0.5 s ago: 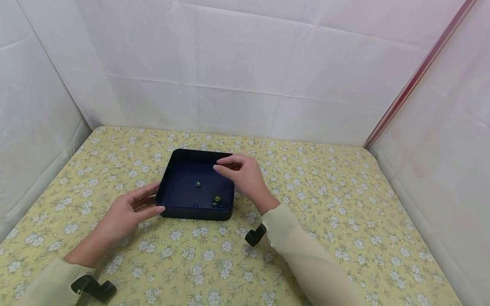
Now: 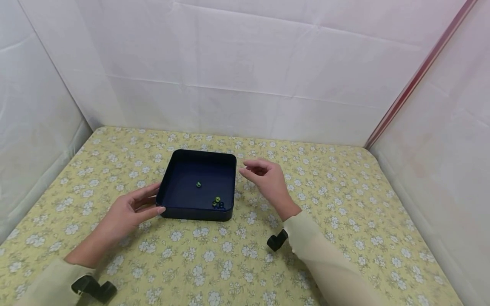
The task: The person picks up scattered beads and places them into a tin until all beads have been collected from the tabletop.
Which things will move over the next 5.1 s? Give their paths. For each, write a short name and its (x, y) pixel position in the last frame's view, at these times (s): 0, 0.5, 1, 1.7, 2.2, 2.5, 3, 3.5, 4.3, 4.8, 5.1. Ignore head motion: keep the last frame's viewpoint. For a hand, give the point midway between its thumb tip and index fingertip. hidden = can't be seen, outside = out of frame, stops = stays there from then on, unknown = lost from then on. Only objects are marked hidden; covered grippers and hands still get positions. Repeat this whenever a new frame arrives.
small reddish-brown bead: (265, 189) (265, 189) (265, 189) (264, 188) (265, 189) (265, 189) (265, 188) (263, 186) (251, 180) (241, 177) (233, 177)
right hand: (237, 167) (250, 171) (256, 180) (258, 188) (257, 191) (257, 191) (257, 190) (256, 187) (245, 181) (235, 179) (229, 178)

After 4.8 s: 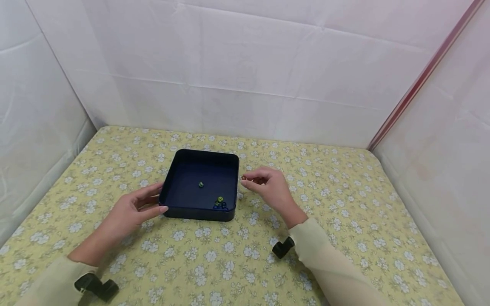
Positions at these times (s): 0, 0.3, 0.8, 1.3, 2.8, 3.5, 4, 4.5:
small reddish-brown bead: (243, 178) (236, 177) (224, 174) (214, 170) (195, 182) (196, 187) (198, 199) (198, 199)
right hand: (238, 179) (231, 178) (220, 176) (211, 172) (192, 182) (193, 182) (192, 177) (193, 171)

